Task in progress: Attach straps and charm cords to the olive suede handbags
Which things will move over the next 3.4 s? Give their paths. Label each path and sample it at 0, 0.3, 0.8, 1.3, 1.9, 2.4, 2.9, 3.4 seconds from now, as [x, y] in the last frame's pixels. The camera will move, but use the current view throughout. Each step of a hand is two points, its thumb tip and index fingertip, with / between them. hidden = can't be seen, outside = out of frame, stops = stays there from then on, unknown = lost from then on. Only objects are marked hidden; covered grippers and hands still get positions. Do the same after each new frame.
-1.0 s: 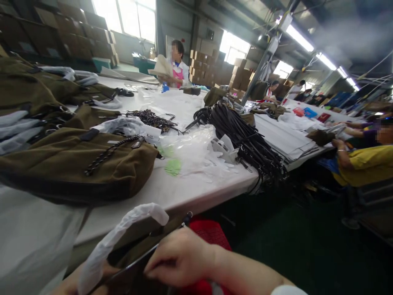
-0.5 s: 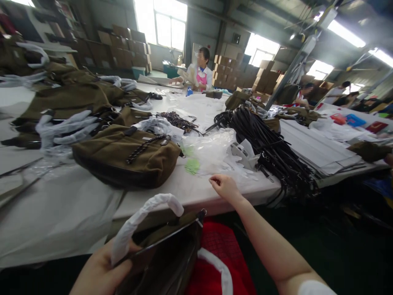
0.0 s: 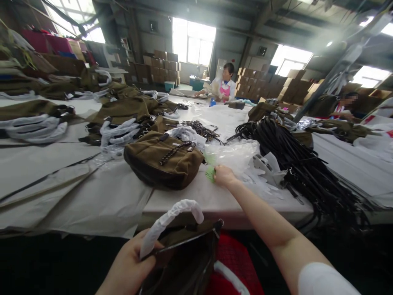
olive suede handbag: [183, 261] [180, 268] [176, 274] [165, 287] [169, 282] [185, 270] [173, 275] [170, 290]
small green tag: hidden [216, 174] [216, 166] hidden hidden hidden hidden hidden
left hand: [153, 258]/[162, 258] [151, 260]/[161, 258] [153, 260]/[163, 257] [160, 253]/[166, 246] [166, 254]/[167, 248] [168, 266]/[170, 261] outside/[183, 269] outside/[171, 283]
right hand: [215, 175]/[215, 173] [221, 176]/[220, 175] [218, 168]/[217, 163] [165, 277]/[163, 285] [172, 267]/[165, 263] outside [164, 271]/[166, 260] [165, 288]/outside

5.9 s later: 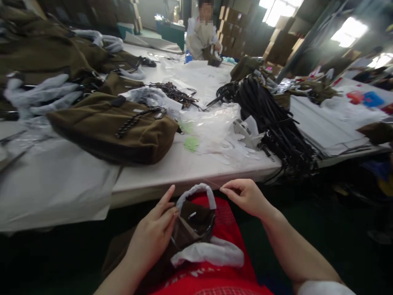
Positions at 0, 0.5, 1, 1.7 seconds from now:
olive suede handbag: [178, 238] [169, 246] [160, 256] [159, 258]
thin plastic loop fastener: [251, 167] [222, 184] [177, 211] [169, 224]
left hand: [175, 215]/[179, 214] [174, 219]/[177, 218] [160, 217]/[167, 224] [161, 213]/[170, 224]
right hand: [224, 190]/[222, 193] [212, 199]/[205, 193] [180, 216]/[181, 224] [177, 223]/[176, 236]

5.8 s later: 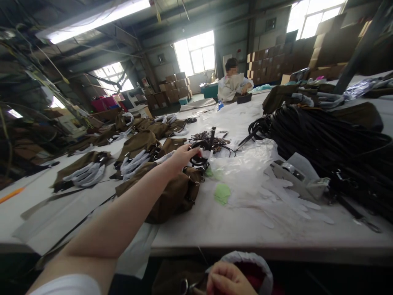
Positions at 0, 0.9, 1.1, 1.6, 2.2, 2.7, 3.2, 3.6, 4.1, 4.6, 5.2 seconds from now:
olive suede handbag: [193, 280] outside outside outside outside outside outside outside outside outside outside
coiled black strap: [199, 156] [196, 230] [198, 230] [195, 228] [194, 227] [193, 226] [193, 227] [192, 226] [184, 237] stops
thin plastic loop fastener: [203, 259] [217, 282] [217, 284] [207, 282] [204, 274] [200, 278] [203, 276] [206, 274] [205, 285] outside outside
left hand: [202, 149]/[200, 154] [218, 268]/[215, 257] [219, 263]/[217, 263] [204, 266]/[206, 257] [200, 269]/[204, 257] [200, 265]/[203, 257] [208, 259]/[208, 260] [211, 256]/[207, 265] [200, 273]/[200, 274] [205, 292]/outside outside
right hand: [211, 281]/outside outside outside outside [205, 293]/outside outside [204, 283]/[203, 290] [207, 281]/[206, 287] [212, 289]/[216, 290] outside outside

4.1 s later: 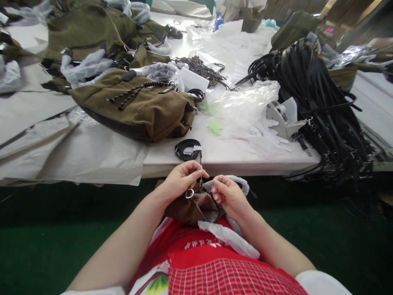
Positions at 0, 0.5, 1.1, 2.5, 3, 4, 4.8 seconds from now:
olive suede handbag: [196, 206] [196, 207] [195, 208] [197, 200] [190, 209] hidden [168, 215]
coiled black strap: [188, 150] [188, 153] [187, 153] [199, 151] [195, 199] [190, 224] hidden
left hand: [207, 172]/[202, 175] [209, 183]/[209, 189] [210, 186]/[211, 192] [184, 215]/[189, 207] [184, 214]/[180, 214] unknown
right hand: [214, 181]/[214, 184] [212, 187]/[213, 187] [213, 187]/[210, 190] [204, 161]/[202, 154] [209, 197]/[203, 201] [194, 228]/[189, 229] unknown

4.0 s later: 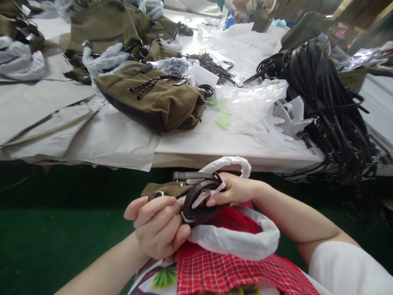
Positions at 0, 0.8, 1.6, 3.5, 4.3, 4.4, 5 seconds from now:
olive suede handbag: hidden [181, 193] [184, 183] [193, 162] [187, 176] stops
braided charm cord with ring: hidden hidden hidden [229, 62] [214, 179] [216, 182] [221, 177]

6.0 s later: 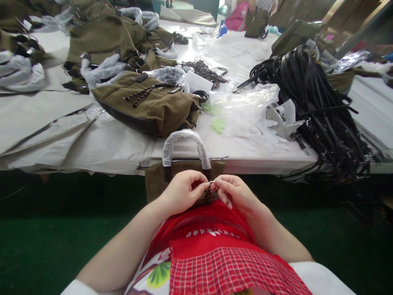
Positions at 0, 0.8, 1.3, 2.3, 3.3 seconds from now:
olive suede handbag: [183, 180] [183, 187] [184, 185] [185, 186] [145, 100]
braided charm cord with ring: [209, 193] [211, 190] [205, 181] [201, 173] [144, 81]
left hand: [209, 184]/[209, 190] [207, 169]/[202, 172] [211, 155]/[203, 159] [197, 163]/[196, 167] [140, 89]/[144, 89]
right hand: [216, 179]/[214, 191] [216, 181]/[218, 190] [208, 172]/[209, 178] [211, 162]/[210, 166] [162, 63]/[175, 66]

